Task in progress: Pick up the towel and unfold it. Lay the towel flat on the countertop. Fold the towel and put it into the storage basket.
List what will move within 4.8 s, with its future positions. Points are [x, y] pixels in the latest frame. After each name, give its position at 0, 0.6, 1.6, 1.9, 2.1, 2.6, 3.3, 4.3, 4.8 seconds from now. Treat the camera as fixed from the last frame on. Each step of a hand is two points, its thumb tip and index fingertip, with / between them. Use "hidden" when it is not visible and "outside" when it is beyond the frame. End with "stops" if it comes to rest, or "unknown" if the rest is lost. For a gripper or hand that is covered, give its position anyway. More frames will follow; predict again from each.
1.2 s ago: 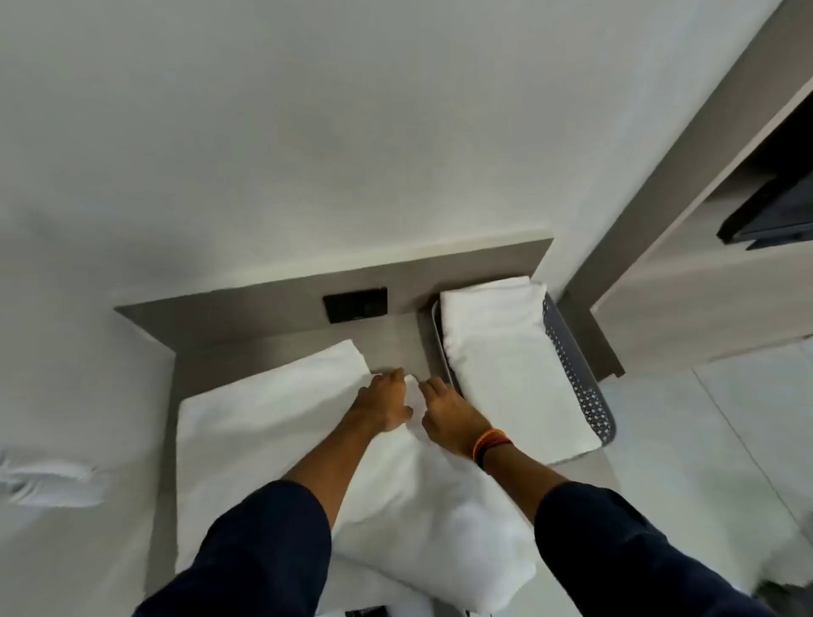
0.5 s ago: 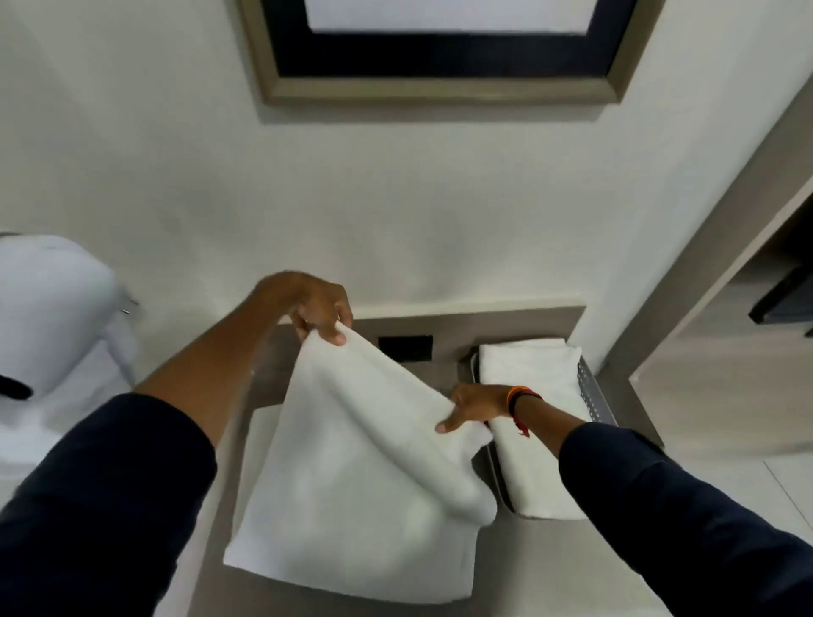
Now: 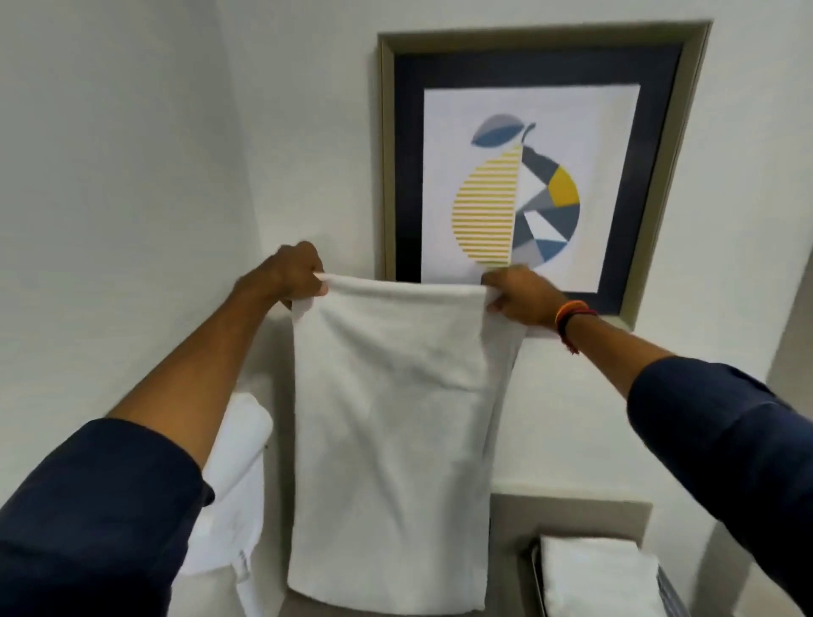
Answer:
white towel: [396, 439] [400, 398] [407, 547] outside outside outside outside outside outside
left hand: [324, 291]/[316, 282] [306, 211]/[298, 207] [307, 488]/[313, 493] outside [336, 590]/[331, 587] [332, 579]/[319, 546] outside outside outside
right hand: [496, 308]/[490, 297] [500, 220]/[495, 210] [550, 510]/[530, 516] outside outside [454, 551]/[453, 528] outside outside outside/[473, 598]

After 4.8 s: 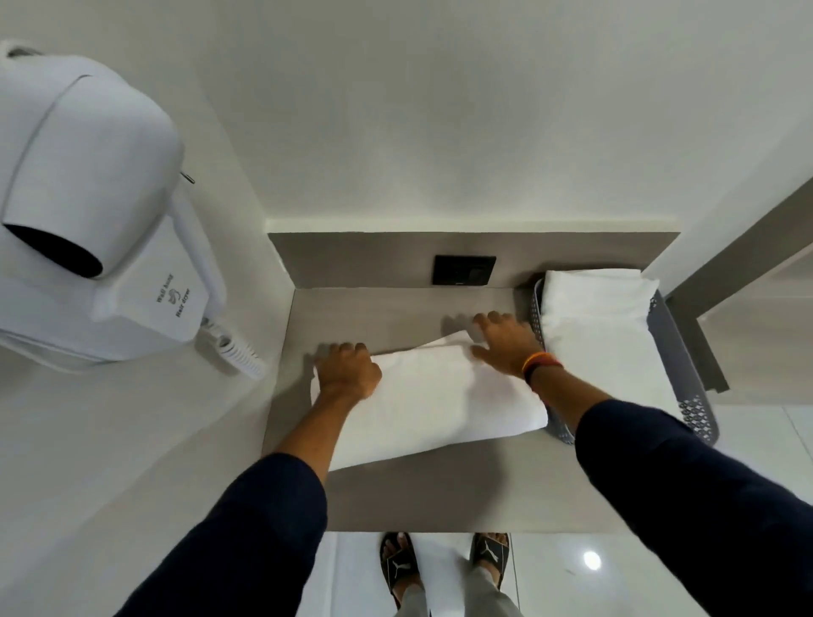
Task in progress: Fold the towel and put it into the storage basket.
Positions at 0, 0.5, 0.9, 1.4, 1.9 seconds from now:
white towel: [426, 401] [426, 403] [426, 400] [478, 417] [654, 359]
left hand: [366, 367]/[357, 360] [427, 390]/[418, 356] [427, 372]/[392, 356] [468, 387]/[459, 397] [637, 328]/[616, 334]
right hand: [473, 350]/[479, 329] [436, 382]/[433, 348] [455, 362]/[467, 329] [480, 393]/[498, 347] [658, 323]/[667, 281]

